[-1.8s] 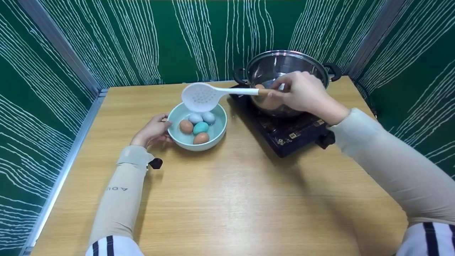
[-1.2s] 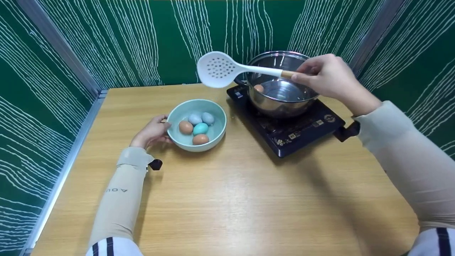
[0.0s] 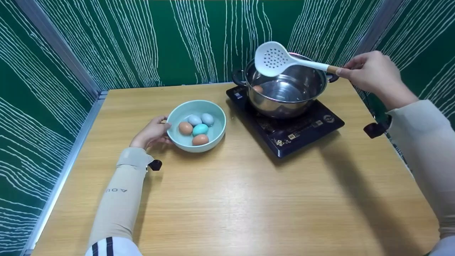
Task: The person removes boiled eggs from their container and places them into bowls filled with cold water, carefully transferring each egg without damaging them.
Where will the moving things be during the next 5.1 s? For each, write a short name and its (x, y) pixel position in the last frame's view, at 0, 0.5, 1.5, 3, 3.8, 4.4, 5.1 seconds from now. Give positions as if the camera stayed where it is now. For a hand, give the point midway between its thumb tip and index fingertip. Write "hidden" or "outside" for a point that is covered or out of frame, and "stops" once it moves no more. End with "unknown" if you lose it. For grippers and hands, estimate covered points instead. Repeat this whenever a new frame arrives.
white slotted spoon with wooden handle: (294, 61) (296, 73) (286, 92) (285, 86) (289, 81) (289, 76) (274, 72)
brown egg: (258, 89) (258, 89) hidden (260, 80) (265, 74) (263, 68) (249, 65)
right hand: (350, 72) (348, 80) (332, 94) (335, 90) (340, 86) (342, 80) (331, 74)

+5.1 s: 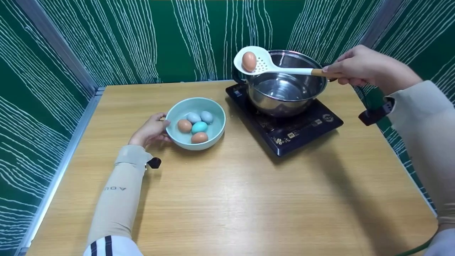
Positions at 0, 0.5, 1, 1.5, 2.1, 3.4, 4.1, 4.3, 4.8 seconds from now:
white slotted spoon with wooden handle: (275, 69) (256, 78) (236, 98) (226, 113) (220, 121) (211, 122) (211, 110) (212, 108) (215, 106)
brown egg: (250, 62) (229, 72) (210, 98) (200, 116) (193, 127) (188, 137) (193, 134) stops
right hand: (333, 71) (313, 80) (295, 98) (280, 111) (270, 119) (260, 121) (265, 115) (266, 115) (272, 117)

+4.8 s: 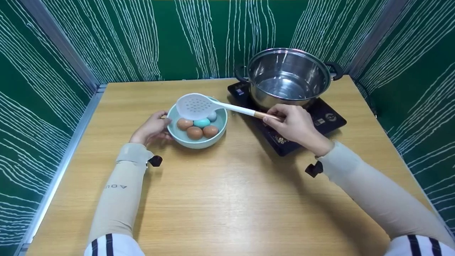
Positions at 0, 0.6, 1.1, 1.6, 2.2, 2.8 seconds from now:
white slotted spoon with wooden handle: (217, 105) (224, 121) (234, 145) (237, 164) (239, 171) (239, 173)
right hand: (275, 116) (288, 130) (295, 148) (297, 165) (295, 172) (296, 173)

